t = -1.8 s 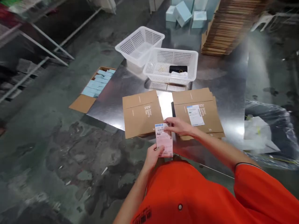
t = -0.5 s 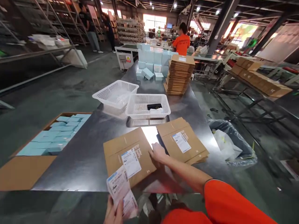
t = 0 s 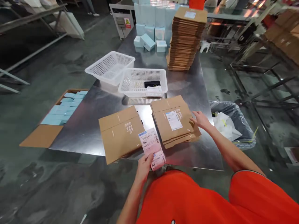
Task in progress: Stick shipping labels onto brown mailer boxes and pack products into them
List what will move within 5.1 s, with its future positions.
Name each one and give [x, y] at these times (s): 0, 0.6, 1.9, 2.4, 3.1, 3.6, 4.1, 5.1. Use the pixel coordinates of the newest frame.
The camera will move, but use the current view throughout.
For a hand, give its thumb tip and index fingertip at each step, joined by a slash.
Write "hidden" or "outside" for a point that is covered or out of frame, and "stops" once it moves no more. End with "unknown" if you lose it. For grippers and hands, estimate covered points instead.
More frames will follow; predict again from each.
strip of shipping labels: [152, 149] [134, 157] hidden [144, 160] [122, 169] [108, 158] [151, 148] [126, 171]
flat brown mailer box: [122, 133] [122, 133] [172, 117] [176, 118] [176, 118] [176, 118] hidden hidden
flat brown mailer box: hidden hidden [121, 133] [121, 133] [121, 133] [126, 132] [174, 117] [175, 118]
left hand: [154, 153]/[155, 155] [129, 153]/[129, 160] unknown
right hand: [188, 118]/[188, 111] [131, 147]/[134, 148] [189, 115]/[187, 109] [140, 153]/[146, 154] [124, 134]/[121, 127] [144, 127]/[146, 122] [170, 128]/[168, 117] [124, 133]/[120, 125]

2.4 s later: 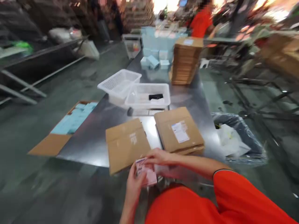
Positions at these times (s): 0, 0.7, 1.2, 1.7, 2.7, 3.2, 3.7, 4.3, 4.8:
strip of shipping labels: [146, 172] [123, 182] [111, 169] [153, 159] [128, 185] [121, 167] [151, 161] [134, 169] [127, 186]
flat brown mailer box: [128, 144] [128, 144] [130, 142] [176, 128] [177, 129] [177, 129] hidden hidden hidden
flat brown mailer box: hidden hidden hidden [128, 142] [128, 142] [132, 142] [180, 128] [184, 126] [184, 126]
left hand: [146, 170]/[144, 167] [123, 193]/[127, 193] [115, 176]/[116, 176] [153, 168]/[154, 171] [126, 190]/[129, 192] [118, 175]/[120, 176] [150, 164]/[152, 165] [131, 163]/[133, 169] [124, 189]/[127, 191]
right hand: [143, 164]/[149, 165] [128, 145]/[125, 137] [147, 138]/[149, 132] [172, 138]/[170, 128] [128, 143]/[125, 135] [147, 140]/[148, 135] [181, 132]/[182, 123] [132, 158]/[134, 160] [127, 145]/[125, 137]

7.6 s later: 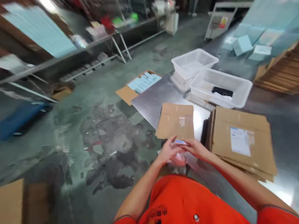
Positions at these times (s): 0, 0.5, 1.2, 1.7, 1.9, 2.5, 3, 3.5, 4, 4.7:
strip of shipping labels: [178, 152] [176, 148] [165, 141] [157, 128] [202, 153] [189, 155] [174, 145] [166, 138] [161, 133] [188, 149]
flat brown mailer box: [176, 121] [176, 121] [176, 121] [186, 120] [235, 127] [245, 139] [245, 139] [245, 139] [245, 139] hidden
flat brown mailer box: hidden hidden hidden [176, 123] [176, 123] [176, 123] [176, 123] [176, 123] [177, 123] [245, 135]
right hand: [183, 144]/[188, 148] [179, 130]/[179, 131] [175, 138]/[175, 130] [209, 130]/[211, 123] [271, 150]/[272, 142] [191, 141]/[189, 138] [176, 142]/[176, 142] [177, 124]/[179, 117] [187, 130]/[192, 127] [235, 143]/[242, 128]

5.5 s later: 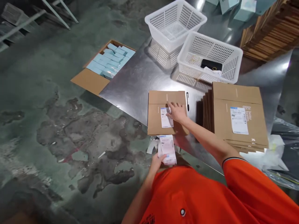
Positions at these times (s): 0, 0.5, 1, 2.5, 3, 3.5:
strip of shipping labels: [167, 150] [155, 129] [179, 140] hidden [147, 128] [173, 135]
flat brown mailer box: [167, 112] [167, 112] [239, 102] [237, 112] [237, 112] hidden
flat brown mailer box: hidden hidden [165, 113] [165, 113] [163, 112] [235, 98]
left hand: [167, 154]/[165, 154] [153, 135]/[152, 131] [181, 147]/[177, 145] unknown
right hand: [168, 112]/[168, 104] [182, 117]/[185, 112] [264, 121]/[270, 109] [166, 114]/[167, 107] [171, 117]/[175, 109] [266, 119]/[271, 106]

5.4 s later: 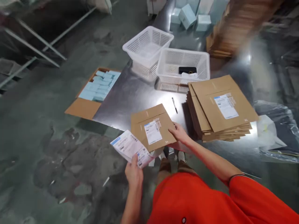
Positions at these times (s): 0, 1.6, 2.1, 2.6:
strip of shipping labels: [132, 149] hidden [191, 99] [193, 137]
flat brown mailer box: [153, 128] hidden [225, 108] outside

